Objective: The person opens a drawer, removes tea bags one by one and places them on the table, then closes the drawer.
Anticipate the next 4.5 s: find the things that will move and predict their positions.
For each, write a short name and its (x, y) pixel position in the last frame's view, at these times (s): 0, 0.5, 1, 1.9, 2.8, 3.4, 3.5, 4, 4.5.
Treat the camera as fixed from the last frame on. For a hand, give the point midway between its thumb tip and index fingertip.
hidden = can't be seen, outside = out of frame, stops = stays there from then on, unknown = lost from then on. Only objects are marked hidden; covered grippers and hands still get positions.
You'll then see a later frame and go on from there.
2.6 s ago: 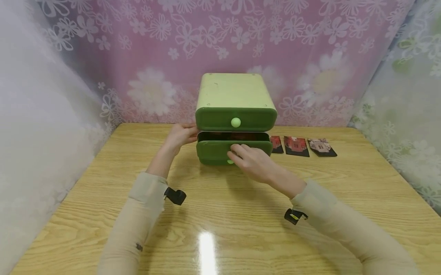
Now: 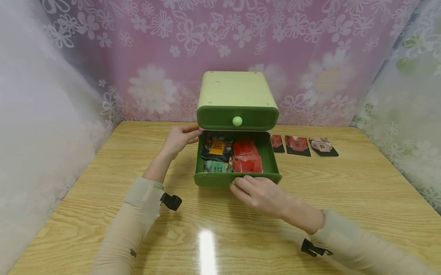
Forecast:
red and black tea bag: (247, 165) (247, 165) (247, 165) (246, 169) (255, 162) (292, 134) (298, 132) (298, 150) (286, 160)
right hand: (238, 186) (239, 192) (248, 173) (254, 168) (264, 161) (299, 132) (305, 131) (304, 144) (293, 156)

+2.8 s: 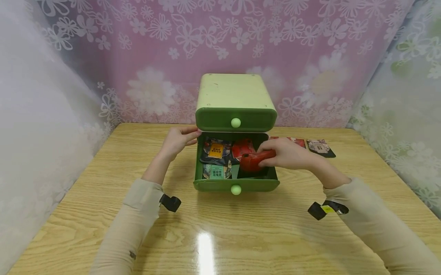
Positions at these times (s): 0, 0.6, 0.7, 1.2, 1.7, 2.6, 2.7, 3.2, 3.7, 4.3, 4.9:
red and black tea bag: (254, 163) (289, 135) (295, 133) (296, 151) (284, 160) (281, 165) stops
right hand: (262, 162) (297, 133) (303, 132) (301, 145) (291, 157) (288, 164) (289, 164) (292, 164) (298, 154) (277, 153) (250, 154)

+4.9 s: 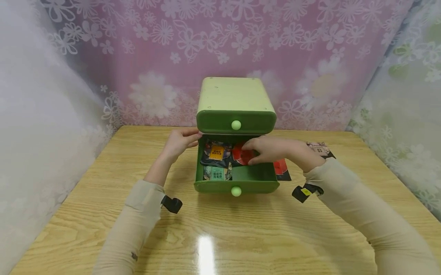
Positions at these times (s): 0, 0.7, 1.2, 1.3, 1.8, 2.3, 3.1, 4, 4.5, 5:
red and black tea bag: (243, 155) (242, 155) (243, 160) (244, 161) (246, 164) (252, 161) (264, 148) (308, 141) (321, 158) (312, 170)
right hand: (249, 157) (246, 153) (246, 156) (247, 156) (249, 156) (256, 150) (277, 150) (323, 139) (331, 146) (316, 157)

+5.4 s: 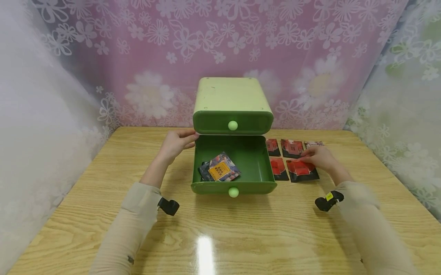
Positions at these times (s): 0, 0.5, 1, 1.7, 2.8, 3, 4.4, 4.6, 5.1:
dark tea bag with orange label: (219, 170) (219, 170) (219, 170) (219, 170) (219, 170) (219, 170) (223, 163) (228, 164) (245, 157)
right hand: (304, 158) (304, 160) (307, 159) (301, 155) (259, 152) (251, 153) (238, 156) (243, 153) (263, 152)

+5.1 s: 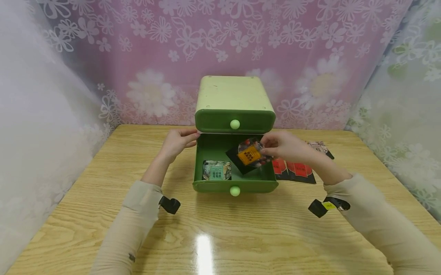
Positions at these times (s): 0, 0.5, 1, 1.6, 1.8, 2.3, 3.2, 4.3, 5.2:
dark tea bag with orange label: (249, 156) (287, 147) (329, 167) (345, 176) (342, 178) (335, 175) (333, 173) (332, 173) (329, 176)
right hand: (265, 152) (304, 145) (343, 158) (355, 164) (351, 166) (340, 165) (336, 163) (339, 161) (293, 157)

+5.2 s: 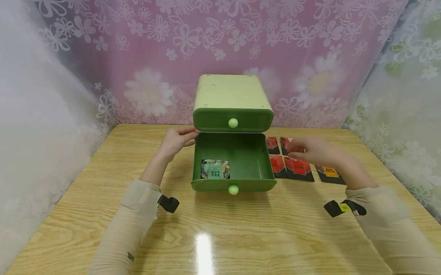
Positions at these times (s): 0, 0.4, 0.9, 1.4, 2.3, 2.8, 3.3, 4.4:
dark tea bag with green label: (215, 171) (215, 171) (215, 171) (215, 171) (217, 170) (218, 170) (223, 160) (268, 153)
right hand: (291, 156) (272, 155) (242, 158) (232, 170) (233, 163) (234, 167) (248, 157) (285, 145)

